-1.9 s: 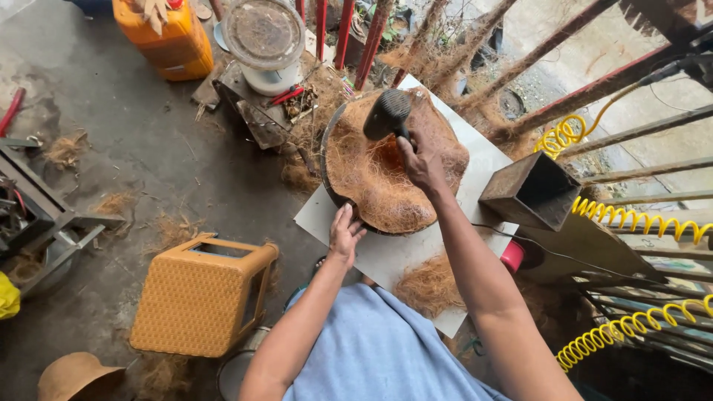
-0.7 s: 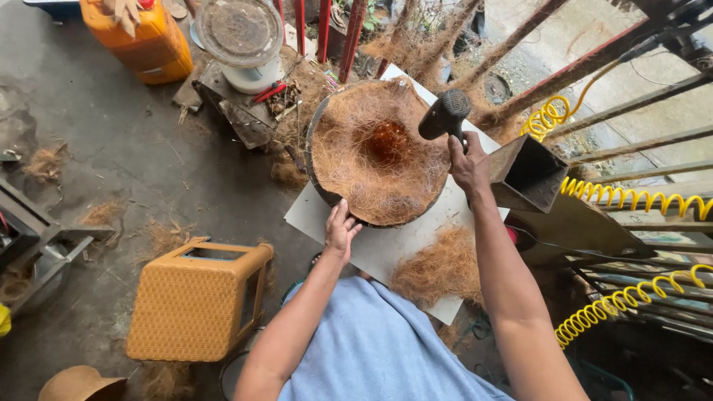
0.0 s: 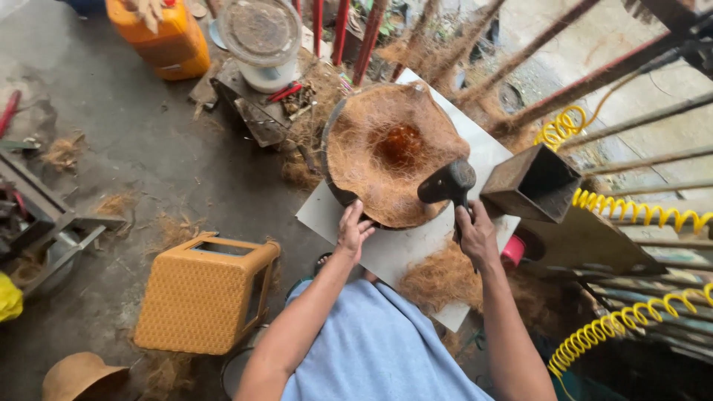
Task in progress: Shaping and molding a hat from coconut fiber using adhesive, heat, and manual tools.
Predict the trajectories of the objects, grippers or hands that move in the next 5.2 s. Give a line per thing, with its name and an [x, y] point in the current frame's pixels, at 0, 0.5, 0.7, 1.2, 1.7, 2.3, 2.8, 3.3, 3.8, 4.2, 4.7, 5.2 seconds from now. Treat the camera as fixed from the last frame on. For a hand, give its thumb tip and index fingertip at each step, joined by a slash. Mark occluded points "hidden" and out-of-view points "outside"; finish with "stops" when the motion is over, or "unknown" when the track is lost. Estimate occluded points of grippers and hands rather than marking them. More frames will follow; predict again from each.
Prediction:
black hair dryer: [449, 184] [395, 193] [393, 184] [395, 179] [403, 160] [441, 169] [469, 170] [469, 172] [491, 187] [563, 187] [558, 176] [515, 173]
coconut fiber hat on round mold: [393, 155] [389, 153] [386, 154] [387, 155] [391, 157] [387, 160] [386, 162] [387, 163] [395, 161] [373, 149] stops
left hand: [359, 200]/[358, 200] [352, 206]/[356, 201] [349, 208]/[353, 203] [344, 204]/[344, 202] [351, 204]/[353, 203] [345, 211]/[350, 206] [342, 214]/[347, 208] [345, 214]/[350, 209] [357, 213]/[356, 205] [382, 250]/[375, 243] [388, 247]/[384, 238] [332, 245]/[330, 235]
right hand: [460, 207]/[457, 208] [419, 214]/[416, 205] [417, 203]/[413, 198] [418, 195]/[414, 196] [421, 180]/[417, 184] [453, 188]/[451, 184] [484, 182]/[476, 178] [483, 183]/[476, 176] [497, 209]/[494, 208] [561, 211]/[556, 216] [547, 190]/[553, 196] [516, 183]/[526, 188]

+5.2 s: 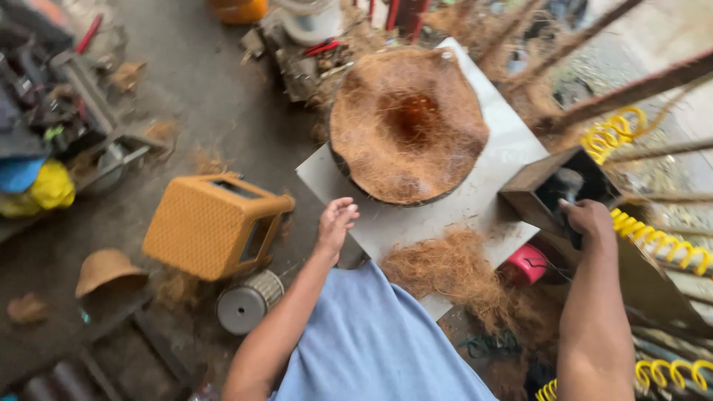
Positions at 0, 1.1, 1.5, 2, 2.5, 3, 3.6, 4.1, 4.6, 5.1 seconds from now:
black hair dryer: [566, 192] [544, 206] stops
coconut fiber hat on round mold: [408, 125] [399, 137] [431, 139] [390, 148] [390, 148] [390, 148] [413, 144] [420, 148] [423, 150] [427, 155]
left hand: [351, 210]/[352, 201] [350, 164]/[348, 152] [377, 149]/[379, 141] [294, 168]/[297, 155] [280, 192]/[283, 181] [303, 191]/[304, 182] [334, 155]/[333, 142] [350, 165]/[348, 154] [356, 181]/[351, 171] [357, 189]/[356, 187]
right hand: [563, 204]/[573, 212] [486, 204]/[497, 192] [443, 238]/[451, 231] [330, 217]/[331, 208] [295, 206]/[296, 196] [349, 217]/[349, 218] [416, 229]/[406, 228] [421, 235]/[416, 236] [416, 231]/[412, 231] [415, 239]/[413, 238]

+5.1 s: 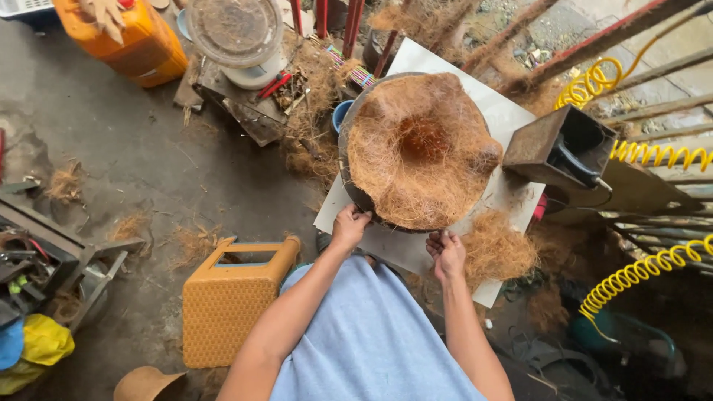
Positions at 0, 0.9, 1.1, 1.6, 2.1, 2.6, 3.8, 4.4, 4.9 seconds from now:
coconut fiber hat on round mold: [419, 150] [393, 151] [393, 151] [393, 151] [393, 151] [393, 151] [393, 151] [383, 90] [392, 81]
green glass bottle: hidden hidden outside outside outside outside [463, 252] [410, 150] [455, 143]
left hand: [371, 215]/[366, 212] [383, 261]/[385, 267] [397, 288]/[400, 283] [445, 332]/[442, 343] [447, 379]/[431, 379] [437, 389]/[420, 388] [341, 186]/[340, 178] [328, 150]/[313, 145] [323, 132]/[323, 118]
right hand: [445, 230]/[442, 230] [377, 266]/[371, 252] [392, 278]/[389, 266] [451, 320]/[448, 315] outside outside [442, 295]/[440, 270] [398, 190]/[423, 171] [416, 172]/[433, 165]

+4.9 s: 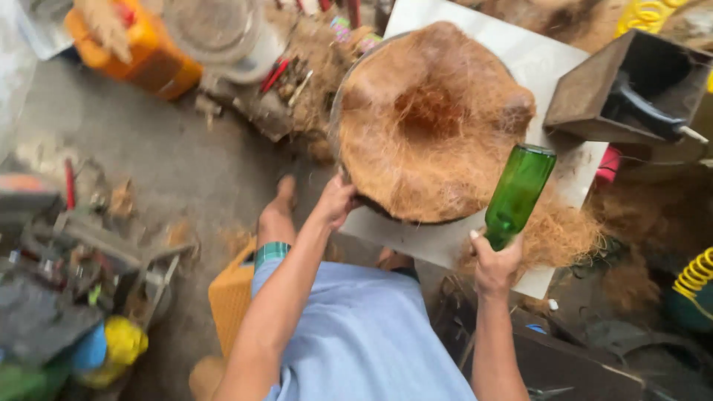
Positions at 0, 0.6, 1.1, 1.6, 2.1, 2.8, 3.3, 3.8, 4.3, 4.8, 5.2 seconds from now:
coconut fiber hat on round mold: [431, 123] [341, 128] [219, 184] [211, 206] [234, 210] [250, 215] [232, 212] [230, 211] [215, 229] [234, 214] [226, 216]
green glass bottle: [517, 195] [470, 235] [376, 244] [265, 251] [244, 266] [279, 268] [268, 264] [256, 272] [255, 276] [248, 282] [224, 271]
left hand: [363, 186]/[360, 167] [268, 210]/[280, 186] [204, 261]/[200, 236] [216, 276]/[211, 254] [241, 284]/[236, 262] [245, 284]/[243, 262] [238, 287]/[235, 266] [242, 289]/[238, 270] [243, 314]/[241, 297] [255, 302]/[254, 288] [249, 302]/[249, 288]
right hand: [473, 233]/[492, 223] [421, 248]/[440, 235] [343, 276]/[363, 258] [268, 284]/[286, 258] [258, 302]/[237, 288] [284, 302]/[293, 279] [274, 299]/[283, 276] [261, 308]/[267, 285] [265, 313]/[275, 283] [264, 316]/[262, 288] [247, 287]/[227, 265]

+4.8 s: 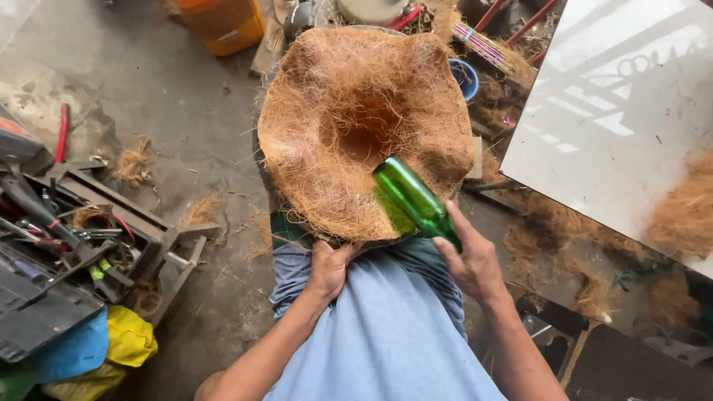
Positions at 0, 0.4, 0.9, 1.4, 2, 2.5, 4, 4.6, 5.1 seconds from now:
green glass bottle: [416, 198] [403, 172] [393, 165] [410, 138] [384, 171] [393, 98] [429, 174] [427, 170] [422, 187]
left hand: [357, 250]/[351, 236] [366, 243]/[360, 229] [369, 241]/[363, 228] [371, 240]/[364, 222] [368, 240]/[363, 227] [363, 236]/[364, 227] [291, 213]/[289, 192] [294, 215]/[290, 193] [364, 258]/[356, 234]
right hand: [433, 242]/[444, 203] [436, 195]/[421, 161] [420, 175]/[406, 152] [438, 150]/[431, 130] [413, 198]/[398, 163] [415, 96]/[414, 77] [447, 210]/[457, 178] [451, 203]/[457, 178] [435, 240]/[451, 218]

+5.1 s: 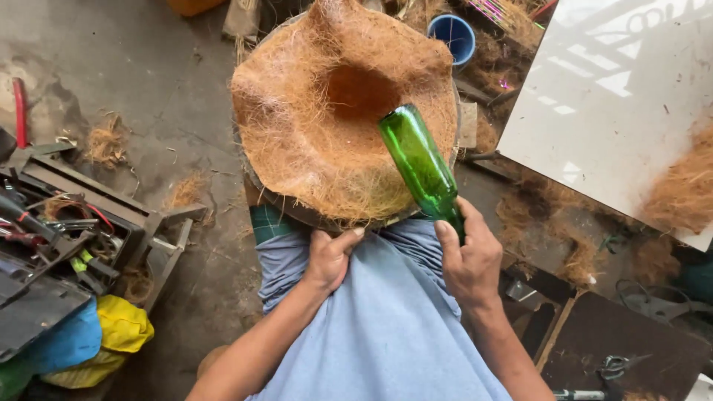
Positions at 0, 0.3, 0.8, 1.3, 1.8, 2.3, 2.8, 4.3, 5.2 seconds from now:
coconut fiber hat on round mold: [346, 111] [349, 114] [352, 112] [355, 109] [351, 115] [362, 113] [357, 112] [364, 124] [365, 128]
green glass bottle: [421, 165] [415, 184] [397, 187] [419, 183] [388, 194] [397, 163] [400, 149] [415, 182] [462, 180]
left hand: [360, 238]/[351, 213] [371, 242]/[366, 226] [385, 241]/[382, 230] [390, 237]/[387, 229] [402, 252]/[401, 250] [355, 241]/[357, 219] [369, 239]/[370, 222] [381, 242]/[385, 225] [285, 240]/[273, 214]
right hand: [437, 223]/[453, 197] [424, 233]/[446, 203] [409, 239]/[428, 198] [427, 238]/[449, 198] [399, 253]/[419, 208] [426, 196]/[419, 158] [421, 198]/[432, 146] [423, 235]/[442, 193] [456, 229]/[451, 223]

